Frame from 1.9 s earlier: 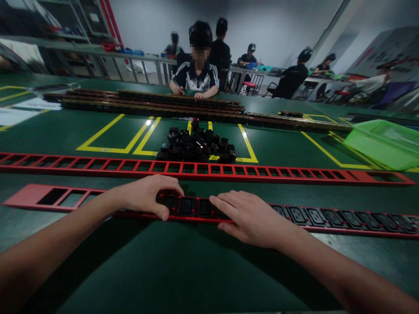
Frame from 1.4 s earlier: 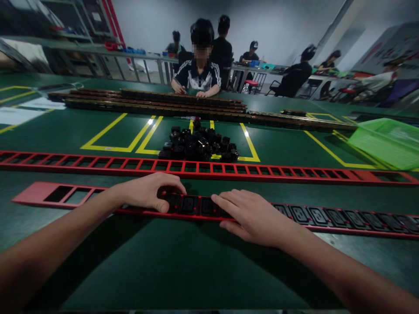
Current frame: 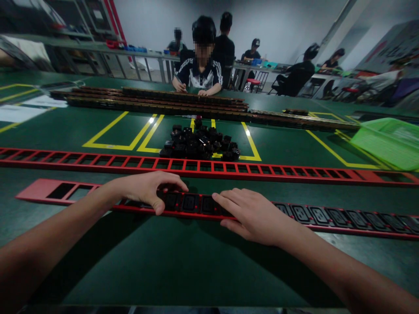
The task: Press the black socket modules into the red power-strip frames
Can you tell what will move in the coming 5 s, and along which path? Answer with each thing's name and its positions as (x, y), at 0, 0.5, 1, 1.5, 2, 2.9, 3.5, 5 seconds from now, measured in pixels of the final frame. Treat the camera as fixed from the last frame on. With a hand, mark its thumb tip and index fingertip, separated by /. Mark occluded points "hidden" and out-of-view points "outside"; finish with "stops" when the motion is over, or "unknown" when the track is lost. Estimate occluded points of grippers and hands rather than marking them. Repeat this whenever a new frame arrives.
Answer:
left hand: (166, 219)/(185, 192) (166, 219)/(185, 192) (168, 217)/(185, 192) (167, 217)/(185, 192) (168, 217)/(185, 192) (183, 203)/(184, 195) stops

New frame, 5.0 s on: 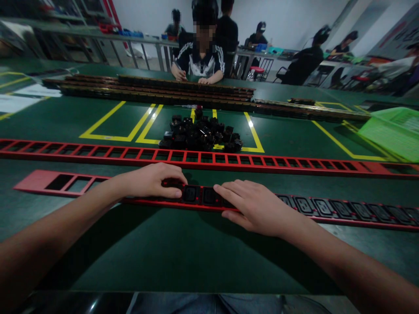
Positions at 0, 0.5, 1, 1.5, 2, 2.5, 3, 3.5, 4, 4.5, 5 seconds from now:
left hand: (185, 194)/(186, 188) (185, 191)/(187, 187) (185, 189)/(187, 187) (190, 205)/(200, 195) (191, 206)/(198, 201) (191, 206)/(198, 201) (190, 205)/(197, 200) (188, 203)/(195, 201) (189, 205)/(196, 200) (209, 211)/(222, 201) (243, 223)/(220, 231)
right hand: (223, 212)/(212, 189) (224, 212)/(212, 190) (224, 212)/(207, 192) (226, 213)/(213, 201) (225, 214)/(216, 204) (225, 214)/(216, 204) (224, 217)/(213, 207) (224, 215)/(204, 204) (223, 216)/(212, 204) (223, 224)/(221, 223) (216, 235)/(216, 235)

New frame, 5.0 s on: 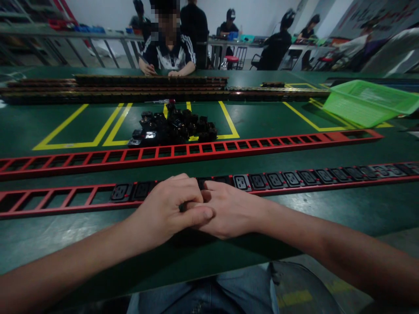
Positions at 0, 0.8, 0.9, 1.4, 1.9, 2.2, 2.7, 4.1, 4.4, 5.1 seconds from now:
left hand: (212, 205)/(192, 218) (213, 204)/(203, 217) (206, 212)/(204, 223) outside (215, 313)/outside (217, 304)/outside (204, 310)/outside unknown
right hand: (194, 223)/(195, 223) (197, 214)/(196, 216) (195, 216)/(196, 218) outside outside outside outside unknown

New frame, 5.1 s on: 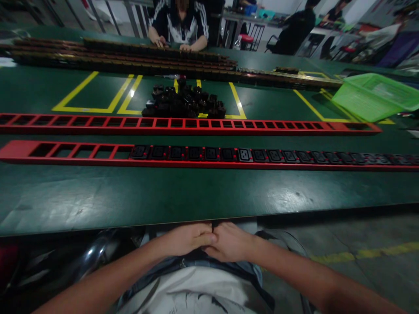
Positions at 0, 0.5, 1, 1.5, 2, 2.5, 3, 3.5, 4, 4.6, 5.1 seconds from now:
left hand: (217, 237)/(204, 246) (217, 241)/(204, 247) (216, 239)/(204, 249) (216, 238)/(207, 247) (219, 240)/(207, 246) (220, 243)/(206, 246) (219, 241)/(209, 246) (217, 229)/(209, 242) (221, 248)/(209, 247) (215, 233)/(214, 241) unknown
right hand: (207, 248)/(210, 246) (209, 245)/(211, 245) (210, 244)/(213, 246) (209, 239)/(208, 238) (209, 240)/(207, 239) (208, 242)/(207, 239) (211, 239)/(210, 239) (212, 237)/(213, 242) (212, 239)/(211, 240) (213, 237)/(210, 237) unknown

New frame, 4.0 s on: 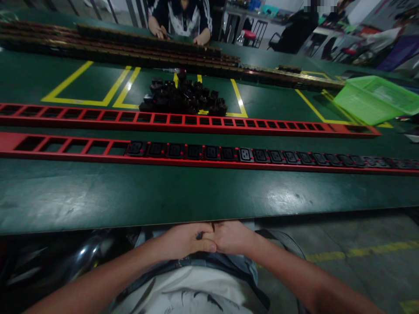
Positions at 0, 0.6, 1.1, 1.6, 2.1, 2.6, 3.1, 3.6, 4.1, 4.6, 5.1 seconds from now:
left hand: (218, 249)/(206, 247) (213, 234)/(211, 241) unknown

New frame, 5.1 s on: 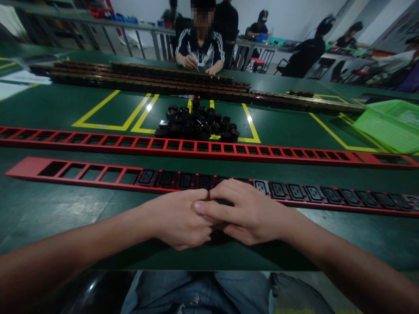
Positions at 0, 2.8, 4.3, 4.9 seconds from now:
left hand: (210, 232)/(205, 230) (209, 256)/(202, 253) (205, 194)/(214, 179) (202, 198)/(209, 175)
right hand: (220, 221)/(191, 206) (249, 275)/(248, 265) (232, 201)/(222, 175) (237, 202)/(222, 176)

